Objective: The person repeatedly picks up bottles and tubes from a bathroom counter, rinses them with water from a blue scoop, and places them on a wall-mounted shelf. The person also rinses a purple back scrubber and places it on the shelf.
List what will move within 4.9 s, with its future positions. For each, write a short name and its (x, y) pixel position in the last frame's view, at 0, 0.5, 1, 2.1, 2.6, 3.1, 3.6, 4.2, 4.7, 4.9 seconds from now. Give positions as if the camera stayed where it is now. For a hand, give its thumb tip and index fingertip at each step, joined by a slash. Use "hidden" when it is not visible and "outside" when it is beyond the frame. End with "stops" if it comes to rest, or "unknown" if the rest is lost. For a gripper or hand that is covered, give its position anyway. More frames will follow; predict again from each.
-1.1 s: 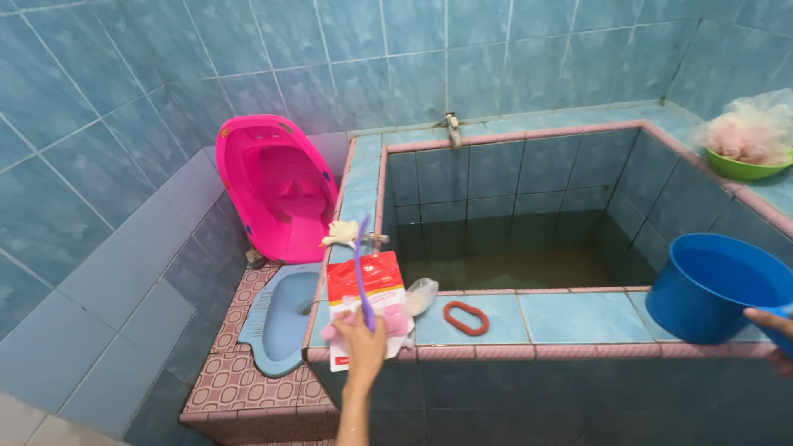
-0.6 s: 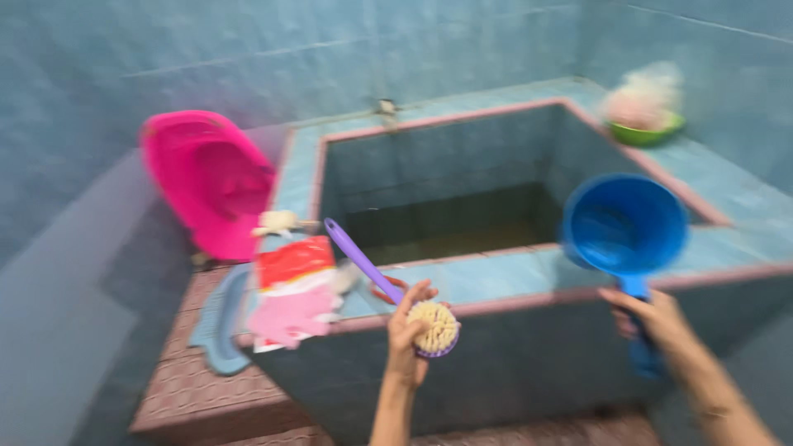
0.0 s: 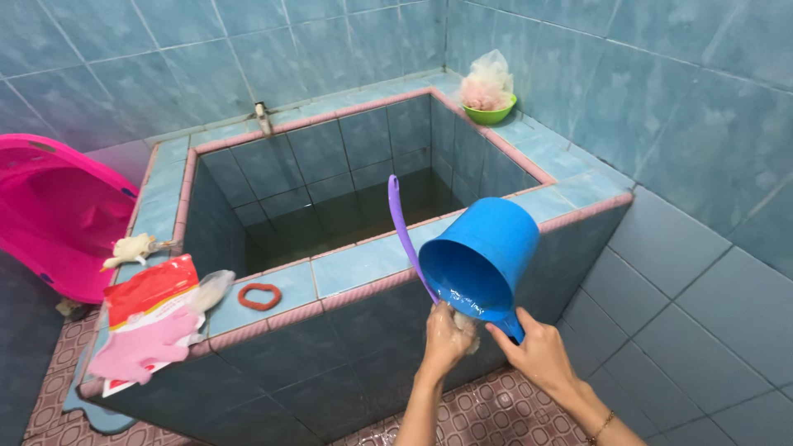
purple long-handled back scrubber: (414, 260) (435, 259) (426, 254) (668, 185) (688, 218) (746, 304) outside outside outside outside
blue plastic water scoop: (481, 260) (502, 263) (478, 220) (460, 208) stops
left hand: (467, 314)/(461, 303) (479, 326)/(479, 311) (443, 321)/(428, 279) (619, 269)/(609, 284) (587, 265)/(595, 301) (643, 387)/(650, 355) outside outside outside outside
right hand: (492, 327)/(511, 324) (516, 335)/(536, 319) (485, 231)/(485, 246) (702, 159)/(644, 186) (688, 210)/(653, 227) (770, 275)/(742, 265) outside outside outside outside

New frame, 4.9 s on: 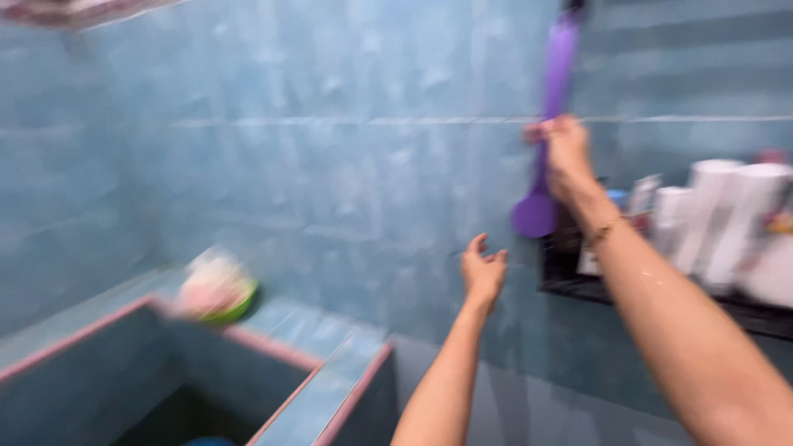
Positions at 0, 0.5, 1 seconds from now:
left hand: (510, 244)/(486, 224) outside outside
right hand: (543, 113)/(536, 112) (173, 419)/(176, 398) outside

